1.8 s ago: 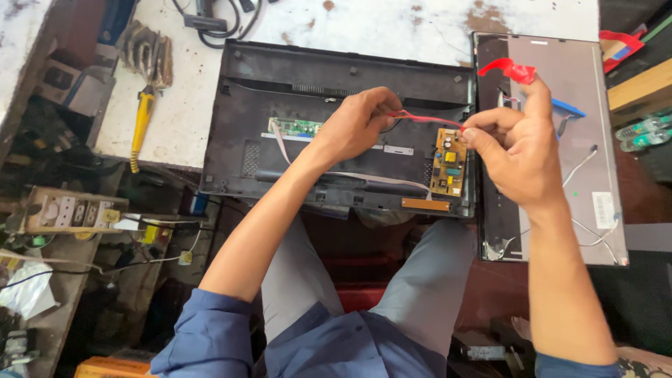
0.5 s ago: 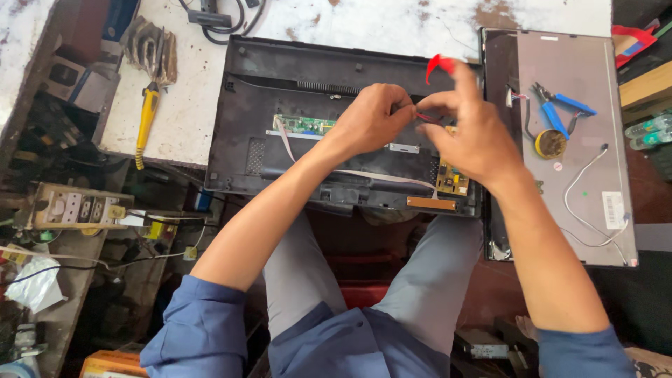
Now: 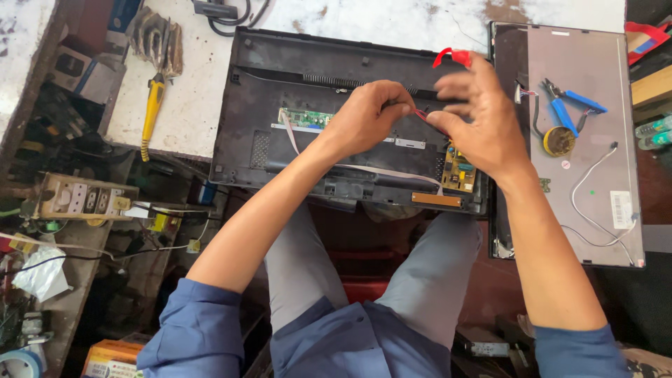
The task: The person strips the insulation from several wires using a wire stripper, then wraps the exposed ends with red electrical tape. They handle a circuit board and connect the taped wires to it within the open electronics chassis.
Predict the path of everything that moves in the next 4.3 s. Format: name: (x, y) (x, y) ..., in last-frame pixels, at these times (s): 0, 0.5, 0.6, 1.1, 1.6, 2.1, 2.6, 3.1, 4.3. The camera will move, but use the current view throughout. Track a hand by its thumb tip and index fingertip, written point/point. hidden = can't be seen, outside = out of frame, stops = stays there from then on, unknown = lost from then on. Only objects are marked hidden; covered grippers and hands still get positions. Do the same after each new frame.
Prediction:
strip of red electrical tape: (452, 55) (438, 91) (436, 88) (431, 81) (430, 83) (424, 90) (418, 114) (413, 138) (404, 119)
bundle of red, yellow and black wires: (419, 112) (421, 119) (421, 119) (420, 116) (420, 117) (415, 125) (415, 120) (420, 114) (413, 144)
left hand: (408, 109)/(410, 106) (407, 110)/(410, 111) (407, 111)/(410, 112) (405, 112)/(412, 116) (414, 115)/(410, 118) (408, 119)/(415, 111) (396, 123)/(398, 120) (416, 120)/(411, 131) (401, 149)/(413, 136)
right hand: (433, 117)/(461, 54) (431, 107)/(442, 86) (427, 105)/(439, 80) (419, 109)/(431, 82) (426, 99)/(434, 83) (420, 101)/(424, 83) (428, 101)/(467, 34) (420, 137)/(431, 113) (415, 113)/(410, 114)

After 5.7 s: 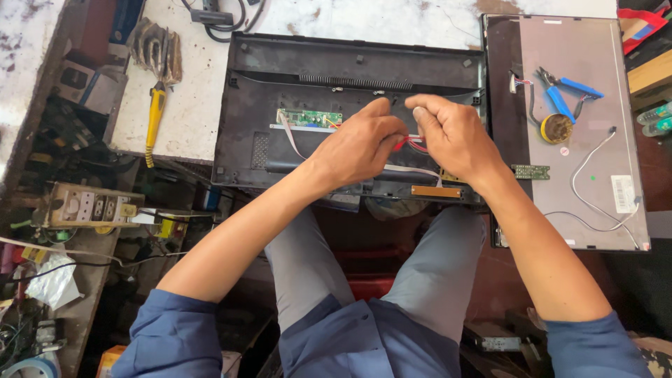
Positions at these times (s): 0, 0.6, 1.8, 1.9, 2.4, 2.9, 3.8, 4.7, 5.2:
strip of red electrical tape: (400, 143) (403, 156) (406, 122) (409, 110) (407, 91) (413, 105) (410, 109) (419, 107) (415, 105)
bundle of red, yellow and black wires: (413, 143) (408, 122) (420, 116) (422, 114) (420, 99) (425, 104) (411, 115) (419, 109) (420, 106)
left hand: (398, 140)/(403, 134) (407, 138)/(404, 144) (400, 111)/(405, 108) (402, 103)/(404, 101) (398, 90)/(396, 84) (406, 98)/(403, 99) (404, 101)/(402, 100) (410, 119)/(412, 113) (409, 115)/(404, 107)
right hand: (419, 113)/(412, 108) (410, 152)/(412, 139) (420, 129)/(420, 85) (428, 127)/(425, 81) (441, 117)/(440, 74) (450, 118)/(440, 79) (421, 133)/(411, 112) (421, 121)/(424, 114) (422, 124)/(426, 114)

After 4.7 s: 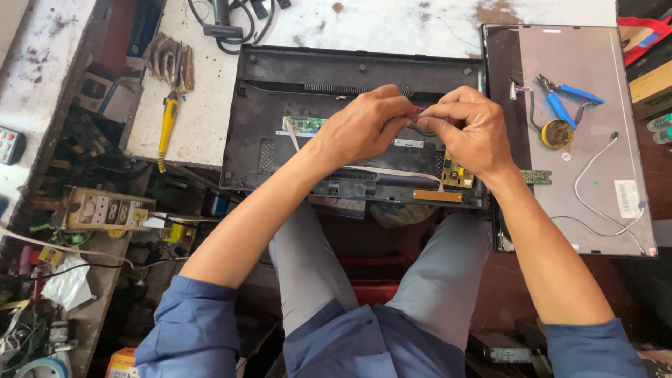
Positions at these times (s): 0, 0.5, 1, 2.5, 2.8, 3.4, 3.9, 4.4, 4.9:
strip of red electrical tape: (417, 109) (413, 107) (406, 124) (404, 129) (403, 137) (404, 117) (409, 135) (414, 132) (422, 118)
bundle of red, yellow and black wires: (417, 111) (418, 108) (416, 115) (407, 132) (403, 128) (405, 133) (419, 129) (424, 122) (431, 105)
left hand: (409, 121)/(410, 115) (407, 117)/(402, 110) (404, 116)/(403, 117) (392, 136)/(401, 126) (396, 129)/(400, 129) (396, 142)/(402, 127) (403, 131)/(405, 134) (410, 122)/(413, 120) (416, 110)/(418, 113)
right hand: (419, 123)/(423, 116) (421, 126)/(424, 116) (428, 120)/(424, 100) (419, 121)/(421, 98) (411, 141)/(410, 123) (408, 123)/(407, 129) (422, 135)/(417, 103) (426, 124)/(422, 99) (419, 135)/(423, 120)

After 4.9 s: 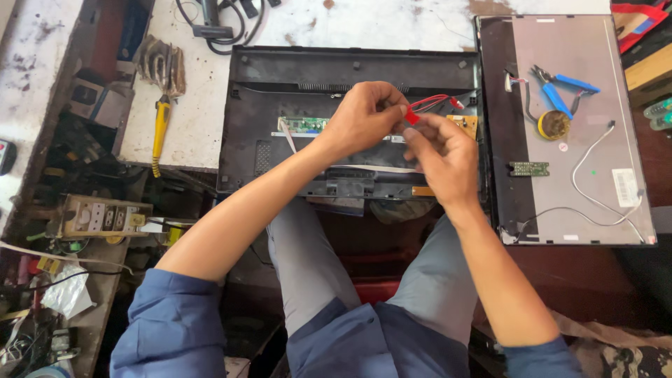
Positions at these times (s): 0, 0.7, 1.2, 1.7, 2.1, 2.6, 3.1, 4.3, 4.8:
strip of red electrical tape: (412, 118) (403, 119) (396, 97) (402, 99) (397, 100) (395, 107) (398, 125) (405, 109) (405, 108)
bundle of red, yellow and black wires: (420, 104) (412, 108) (404, 96) (406, 99) (404, 97) (402, 105) (404, 123) (407, 110) (407, 109)
left hand: (405, 110)/(407, 112) (397, 110)/(398, 114) (391, 84)/(397, 80) (383, 123)/(382, 87) (381, 122)/(390, 105) (384, 122)/(393, 104) (388, 112)/(395, 114) (397, 126)/(393, 112) (397, 113)/(400, 105)
right hand: (409, 135)/(413, 120) (402, 126)/(399, 130) (411, 106)/(416, 88) (433, 94)/(429, 104) (433, 110)/(426, 75) (401, 130)/(409, 93) (409, 132)/(417, 104) (420, 114)/(420, 110) (411, 119)/(417, 111)

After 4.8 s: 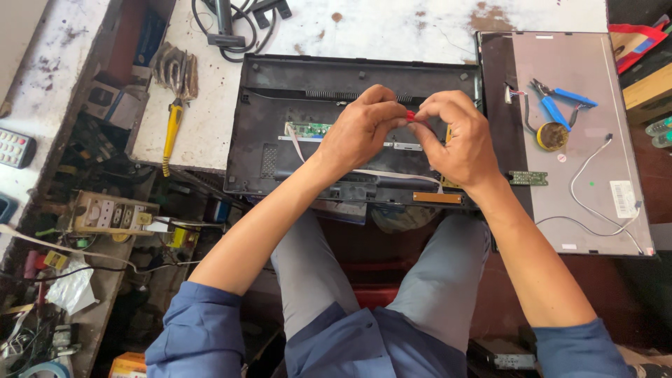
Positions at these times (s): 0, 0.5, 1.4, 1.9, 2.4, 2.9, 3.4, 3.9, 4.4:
strip of red electrical tape: (410, 116) (405, 118) (401, 121) (404, 116) (405, 117) (404, 114) (403, 123) (402, 130) (400, 136)
bundle of red, yellow and black wires: (412, 117) (411, 119) (400, 122) (402, 118) (403, 118) (402, 118) (401, 124) (400, 130) (398, 136)
left hand: (402, 120)/(406, 113) (396, 122)/(392, 118) (387, 109)/(388, 120) (396, 108)/(393, 121) (396, 113)/(394, 120) (396, 117)/(394, 120) (390, 124)/(392, 123) (391, 129)/(394, 130) (391, 131)/(393, 131)
right hand: (415, 127)/(422, 119) (402, 144)/(413, 108) (410, 124)/(414, 115) (411, 123)/(416, 114) (416, 112)/(420, 111) (415, 114)/(418, 111) (414, 114)/(416, 114) (416, 133)/(407, 123) (403, 139)/(399, 128)

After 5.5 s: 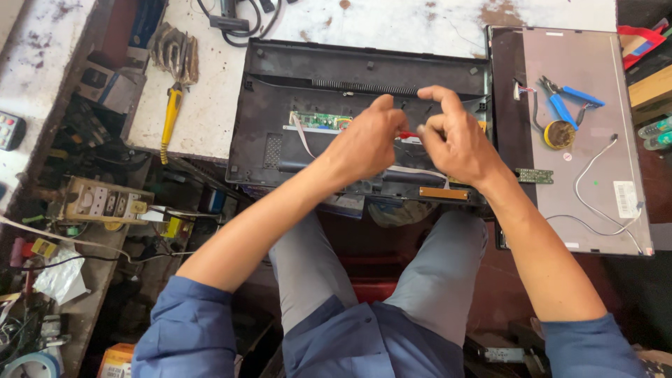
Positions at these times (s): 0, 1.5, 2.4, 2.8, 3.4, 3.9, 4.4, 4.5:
strip of red electrical tape: (404, 134) (413, 121) (413, 121) hidden hidden hidden hidden hidden
bundle of red, yellow and black wires: (410, 134) (428, 147) stops
roll of red electrical tape: hidden hidden hidden (359, 217) (361, 233) stops
left hand: (388, 135)/(401, 130) (345, 234)/(348, 229) (353, 167)/(350, 158) (357, 231)/(349, 221) (370, 250)/(364, 247) stops
right hand: (423, 129)/(425, 94) (370, 265)/(380, 268) (391, 261)/(396, 260) (374, 240)/(378, 225) (372, 242)/(375, 240) (374, 244)/(377, 239) (377, 246)/(379, 242) (377, 245)/(379, 244)

